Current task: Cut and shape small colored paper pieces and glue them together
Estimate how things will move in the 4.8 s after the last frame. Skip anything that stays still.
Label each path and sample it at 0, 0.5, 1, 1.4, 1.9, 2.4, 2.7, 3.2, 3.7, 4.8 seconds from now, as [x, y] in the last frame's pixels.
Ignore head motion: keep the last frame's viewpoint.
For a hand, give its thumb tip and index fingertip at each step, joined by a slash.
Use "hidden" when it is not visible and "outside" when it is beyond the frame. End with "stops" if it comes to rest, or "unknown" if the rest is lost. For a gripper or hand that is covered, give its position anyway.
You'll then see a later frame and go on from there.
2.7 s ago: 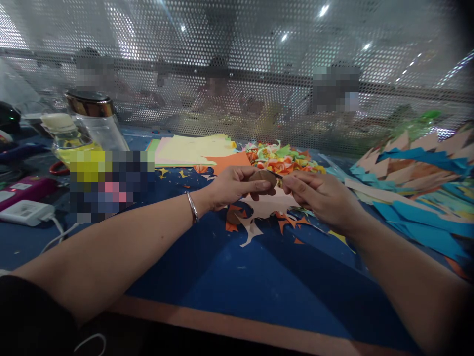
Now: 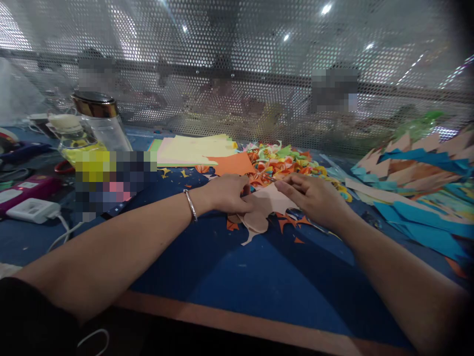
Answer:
small scissors: [283, 182] [276, 193] [272, 201] [272, 203] [270, 204] [270, 206] [277, 212] stops
orange paper sheet: [233, 164] [233, 164] [239, 164] [236, 164] [237, 164] [241, 157] [259, 141] [293, 162] [276, 180] [271, 169]
left hand: [250, 209]/[247, 196] [246, 210]/[244, 197] [223, 174]/[229, 172] [228, 177]/[228, 170] [234, 180]/[234, 179] [233, 172]/[244, 159] [237, 173]/[263, 149] [247, 187]/[284, 176] [258, 171]/[244, 157] [257, 169]/[243, 154]
right hand: [273, 182]/[288, 198] [267, 195]/[278, 203] [264, 205]/[276, 209] [264, 207]/[277, 211] [263, 211]/[275, 212] [261, 208]/[275, 213] [263, 197]/[286, 211] [300, 159]/[299, 175] [280, 183]/[291, 200] [284, 180]/[290, 193]

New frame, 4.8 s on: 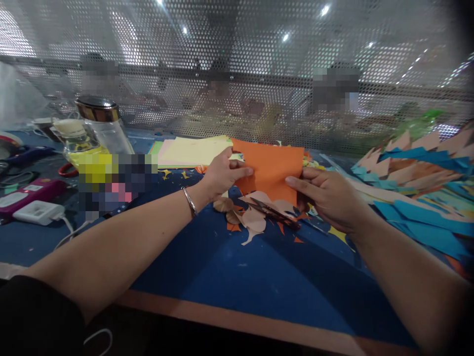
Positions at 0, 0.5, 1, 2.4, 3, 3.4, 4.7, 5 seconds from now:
small scissors: [277, 214] [277, 214] [277, 214] [277, 214] [270, 205] [268, 201] stops
orange paper sheet: [269, 170] [276, 153] [252, 148] [233, 147] [236, 149] [225, 145] [252, 153] [257, 153]
round brown cardboard template: [223, 205] [223, 205] [223, 205] [223, 205] [223, 205] [223, 205] [265, 182] [266, 181]
left hand: [257, 170]/[243, 155] [273, 172]/[266, 177] [244, 161]/[245, 162] [231, 158]/[234, 157] [232, 159]/[234, 157] [222, 155]/[225, 152] [247, 166]/[249, 170] [253, 169]/[256, 174]
right hand: [284, 180]/[290, 193] [286, 174]/[289, 185] [288, 199]/[297, 207] [322, 222]/[329, 228] [277, 214]/[282, 218] [274, 210]/[278, 215] [261, 188]/[266, 177] [263, 187]/[268, 175]

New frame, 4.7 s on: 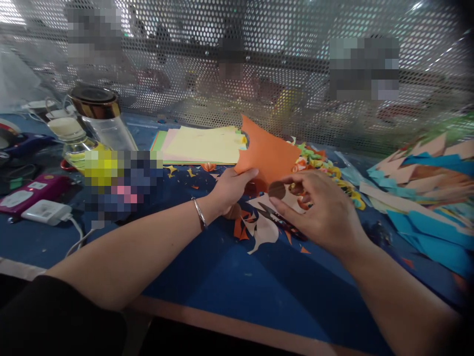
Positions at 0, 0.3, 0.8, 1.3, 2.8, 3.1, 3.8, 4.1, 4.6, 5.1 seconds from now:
small scissors: [282, 222] [282, 222] [282, 222] [282, 222] [279, 212] [281, 204] [275, 208] [278, 210] [287, 200] [290, 195]
orange paper sheet: [266, 156] [271, 158] [270, 159] [269, 157] [258, 148] [257, 148] [273, 153] [280, 148] [258, 149] [261, 152]
round brown cardboard template: [277, 191] [278, 189] [276, 190] [272, 188] [260, 178] [262, 178] [273, 182] [278, 180] [264, 176] [268, 179]
left hand: [258, 170]/[260, 174] [264, 174]/[267, 180] [276, 182]/[270, 180] [272, 185]/[266, 180] [260, 174]/[251, 181] [261, 173]/[252, 180] [275, 177]/[267, 183] [281, 176]/[270, 184] [269, 171]/[262, 178] [271, 174]/[265, 179]
right hand: [272, 197]/[279, 185] [274, 195]/[280, 181] [272, 198]/[277, 183] [277, 192]/[282, 183] [278, 221]/[285, 222] [277, 209]/[285, 215] [274, 199]/[279, 204] [270, 198]/[271, 197] [278, 183]/[285, 200] [285, 177]/[281, 197]

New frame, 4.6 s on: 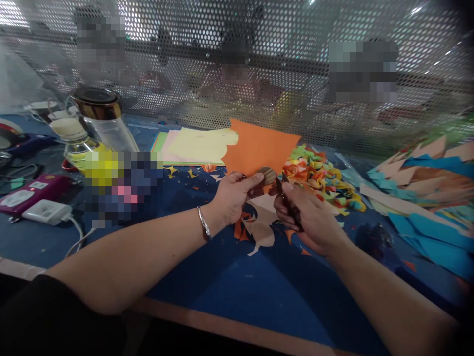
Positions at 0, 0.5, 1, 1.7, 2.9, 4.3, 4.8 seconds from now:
small scissors: [288, 201] [290, 196] [291, 194] stops
orange paper sheet: [259, 150] [262, 152] [264, 155] [266, 150] [275, 155] [273, 158] [298, 148]
round brown cardboard template: [265, 177] [269, 179] [273, 181] [273, 181] [271, 189] [270, 181] [275, 185]
left hand: [270, 172]/[263, 179] [272, 175]/[266, 180] [276, 177]/[271, 181] [280, 178]/[272, 181] [275, 186]/[251, 188] [278, 179]/[271, 179] [287, 187]/[278, 185]

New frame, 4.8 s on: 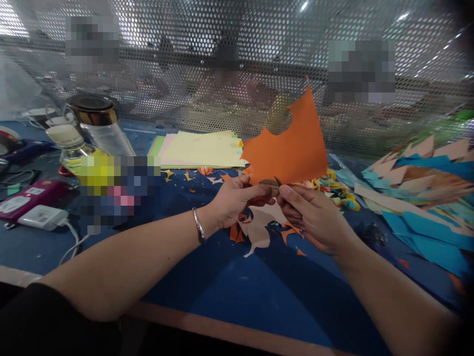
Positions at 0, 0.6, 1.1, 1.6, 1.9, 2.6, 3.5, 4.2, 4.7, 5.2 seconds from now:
orange paper sheet: [289, 150] [308, 156] [300, 161] [299, 163] [299, 163] [300, 168] [308, 171] [306, 176] [305, 177] [304, 179]
left hand: [279, 188]/[272, 186] [271, 184]/[264, 189] [270, 183]/[265, 187] [269, 186]/[268, 188] [268, 187]/[266, 189] [272, 191]/[265, 191] [278, 190]/[270, 192] stops

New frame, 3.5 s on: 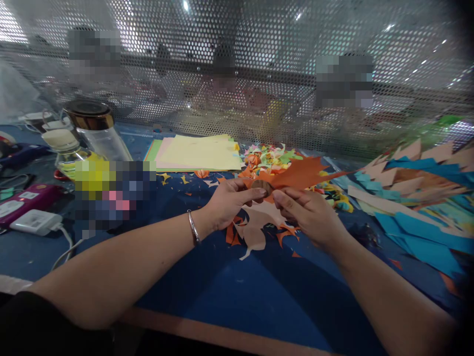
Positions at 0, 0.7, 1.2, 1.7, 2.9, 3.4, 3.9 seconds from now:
orange paper sheet: [300, 174] [298, 179] [297, 180] [297, 182] [294, 183] stops
right hand: [273, 193]/[278, 210] [273, 192]/[277, 209] [273, 192]/[278, 208] [274, 192]/[280, 211] [275, 194]/[286, 212] stops

